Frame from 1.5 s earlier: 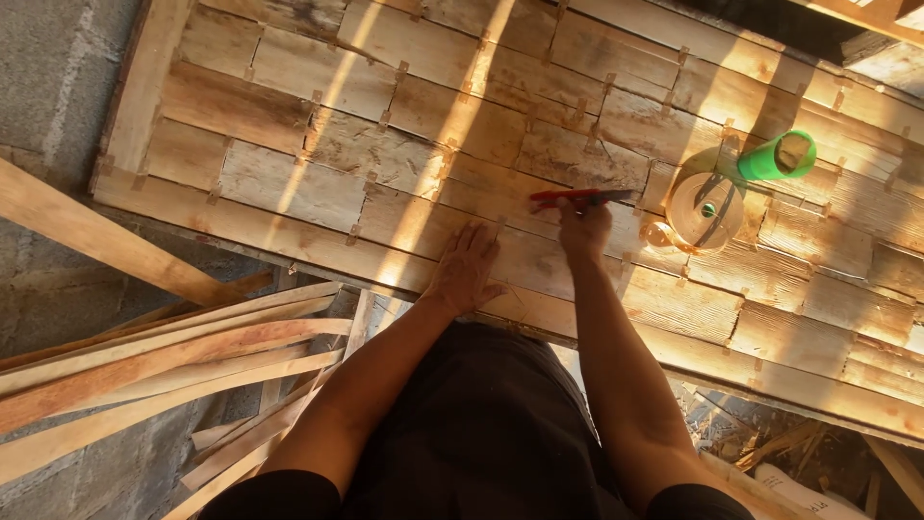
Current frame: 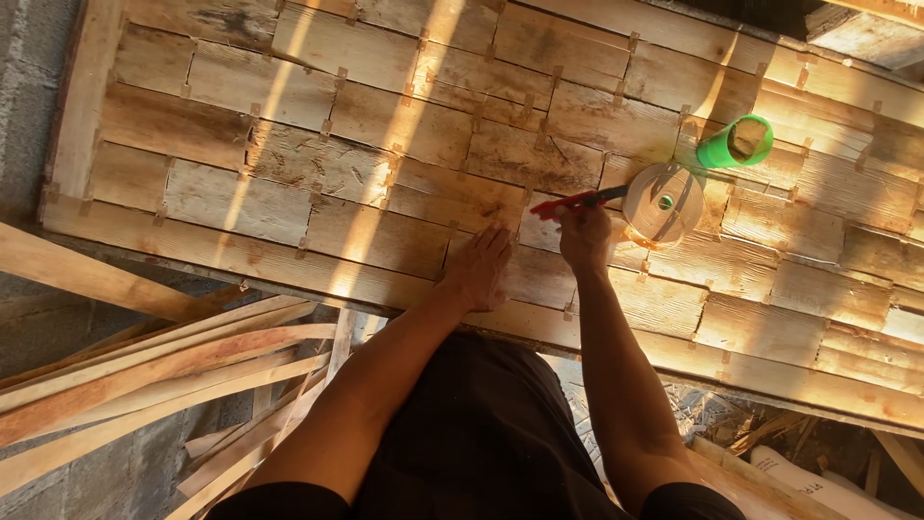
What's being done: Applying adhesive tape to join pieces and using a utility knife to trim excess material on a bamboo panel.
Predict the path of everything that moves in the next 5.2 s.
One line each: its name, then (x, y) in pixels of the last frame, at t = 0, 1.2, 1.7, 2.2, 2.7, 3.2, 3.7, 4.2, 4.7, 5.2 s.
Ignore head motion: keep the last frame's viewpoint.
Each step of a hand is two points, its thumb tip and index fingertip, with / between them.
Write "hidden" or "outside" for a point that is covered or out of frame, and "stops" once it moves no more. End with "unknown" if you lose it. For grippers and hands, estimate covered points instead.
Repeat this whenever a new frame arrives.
red utility knife: (576, 202) (564, 175) (608, 120) (575, 95) (496, 128) (579, 87) (608, 72) (599, 65) (577, 80) (566, 91)
right hand: (560, 206)/(565, 203) (549, 188)/(549, 187) (590, 127)/(593, 123) (556, 106)/(559, 105) (486, 136)/(488, 132) (560, 87)/(570, 82) (589, 72)/(595, 72) (584, 69)/(590, 68) (556, 91)/(558, 91) (557, 99)/(557, 101)

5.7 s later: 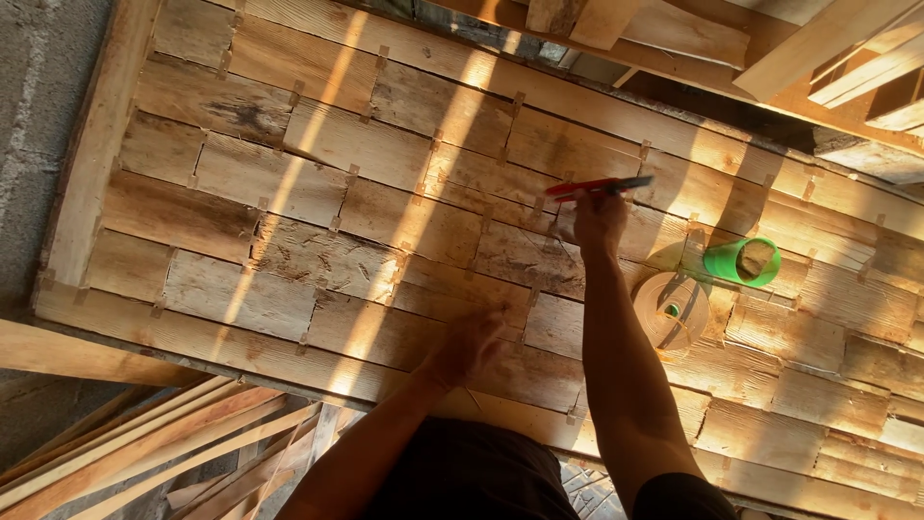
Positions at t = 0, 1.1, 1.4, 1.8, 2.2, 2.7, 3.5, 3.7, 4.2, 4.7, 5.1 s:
red utility knife: (598, 186) (567, 86) (570, 84) (482, 104) (480, 128) (465, 166) (646, 296) (666, 260) (659, 233) stops
left hand: (500, 347)/(498, 324) (472, 283)/(444, 236) (472, 282)/(444, 235) (473, 284)/(444, 236) (472, 286)/(442, 238) (471, 289)/(443, 241) (479, 289)/(460, 253) (529, 324)/(514, 285) (580, 353)/(558, 305) (586, 359)/(560, 307) (588, 357)/(561, 306)
right hand: (572, 193)/(570, 189) (554, 88)/(557, 85) (550, 82)/(555, 78) (470, 112)/(474, 121) (459, 136)/(464, 141) (450, 173)/(452, 175) (618, 293)/(618, 288) (649, 259)/(641, 255) (639, 242)/(647, 240) (639, 249)/(645, 247) (639, 252)/(641, 248)

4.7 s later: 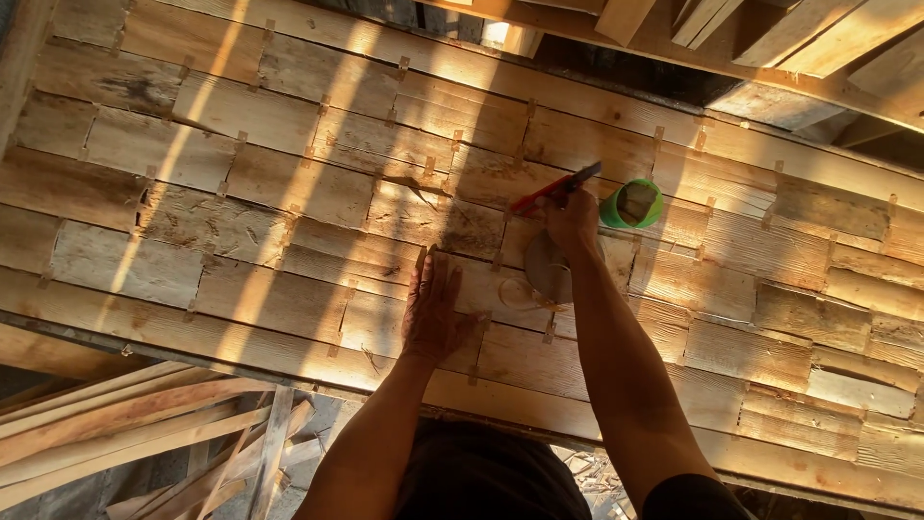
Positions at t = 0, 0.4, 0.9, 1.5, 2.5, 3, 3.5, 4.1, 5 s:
red utility knife: (556, 189) (555, 189) (574, 144) (581, 90) (567, 134) (542, 209) (517, 304) (527, 310) (498, 347)
left hand: (485, 314)/(456, 263) (487, 312)/(458, 262) (485, 311)/(457, 259) (482, 307)/(457, 255) (482, 307)/(453, 257) (464, 301)/(452, 260) (458, 376)/(448, 333) (458, 430)/(443, 379) (459, 440)/(441, 378)
right hand: (538, 202)/(546, 201) (537, 205)/(541, 202) (554, 151)/(562, 150) (567, 97)/(574, 95) (553, 140)/(559, 139) (525, 225)/(532, 225) (498, 316)/(506, 307) (505, 314)/(517, 310) (485, 355)/(494, 352)

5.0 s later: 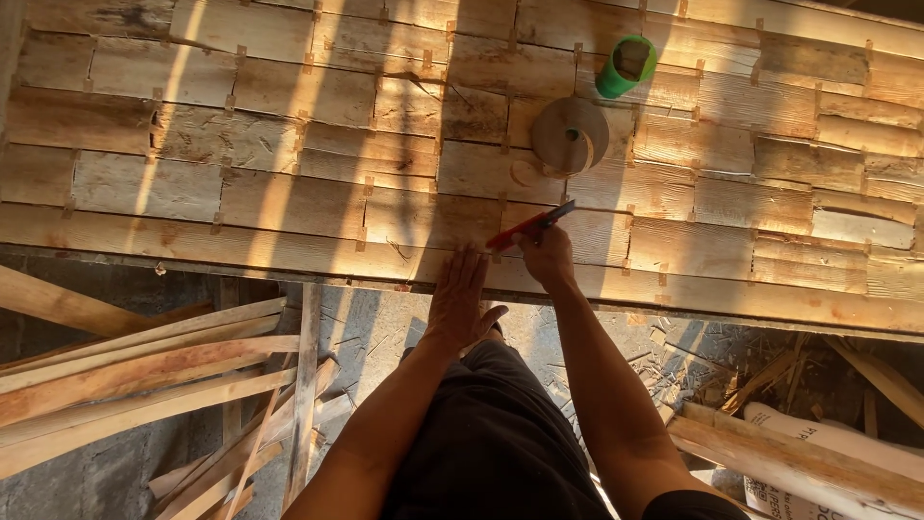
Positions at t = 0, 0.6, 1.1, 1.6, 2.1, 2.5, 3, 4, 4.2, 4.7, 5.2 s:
red utility knife: (530, 225) (532, 241) (527, 252) (614, 212) (606, 199) (602, 210) (665, 224) (664, 263) (668, 267) (719, 261) (716, 269)
left hand: (509, 307)/(482, 252) (482, 302)/(456, 251) (444, 312)/(409, 265) (514, 353)/(503, 297) (533, 342)/(520, 285) (535, 337)/(520, 283) (546, 325)/(533, 279) (607, 334)/(619, 278) stops
right hand: (518, 234)/(526, 232) (518, 248)/(525, 246) (518, 260)/(523, 260) (586, 213)/(594, 213) (588, 203)/(598, 204) (580, 216)/(588, 216) (641, 227)/(646, 228) (652, 268)/(652, 268) (656, 272)/(657, 269) (695, 262)/(698, 258) (693, 276)/(694, 278)

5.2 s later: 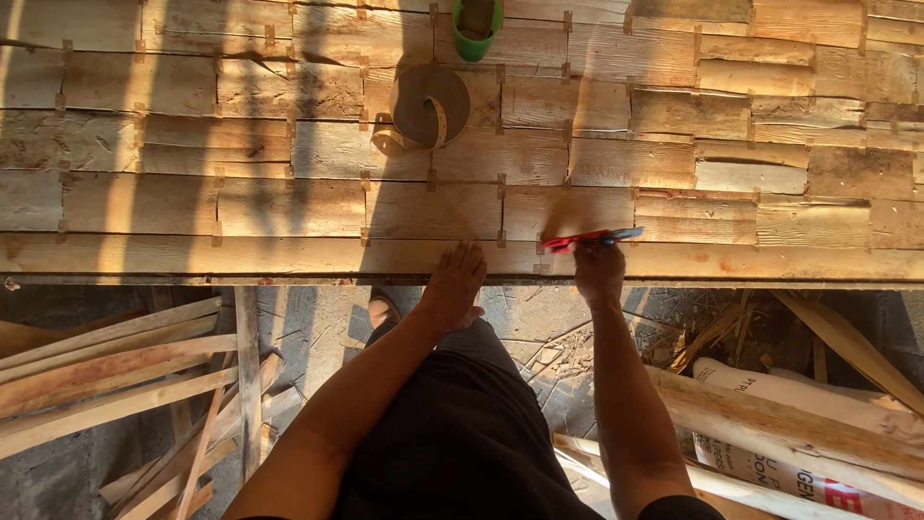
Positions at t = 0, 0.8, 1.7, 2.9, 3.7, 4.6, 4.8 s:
red utility knife: (592, 238) (555, 190) (541, 128) (559, 248) (543, 216) (522, 78) (516, 73)
green plastic cup with sponge: (476, 25) (476, 25) (476, 25) (467, 60) (396, 49) (382, 49) (382, 49)
roll of brown paper tape: (430, 104) (430, 104) (430, 104) (430, 104) (430, 104) (415, 124) (412, 124)
left hand: (482, 318)/(484, 259) (492, 306)/(489, 259) (498, 287)/(488, 267) (468, 74)/(440, 1) (401, 65)/(350, 9) (413, 136)/(396, 121) (414, 141)/(401, 123)
right hand: (568, 248)/(573, 249) (538, 197)/(543, 195) (521, 135)/(533, 134) (540, 247)/(545, 250) (525, 220)/(530, 224) (509, 86)/(517, 84) (505, 79)/(511, 80)

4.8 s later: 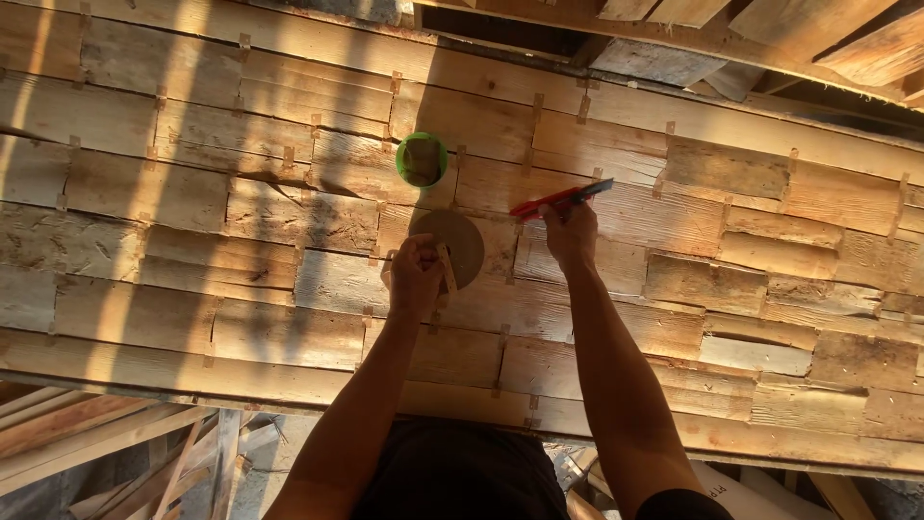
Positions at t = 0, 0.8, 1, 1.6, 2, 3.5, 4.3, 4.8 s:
red utility knife: (562, 198) (521, 152) (533, 207) (497, 309) (493, 314) (510, 330) (510, 330) hidden
left hand: (445, 262)/(434, 237) (438, 267)/(437, 248) (439, 274)/(445, 256) (456, 300)/(457, 280) (449, 303)/(457, 283) (439, 316)/(426, 279) (395, 316)/(394, 291) (403, 202)/(392, 185)
right hand: (549, 203)/(555, 202) (504, 161)/(511, 158) (523, 220)/(519, 217) (514, 304)/(506, 298) (522, 314)/(504, 303) (447, 308)/(451, 306) (451, 229)/(455, 228) (430, 174)/(440, 174)

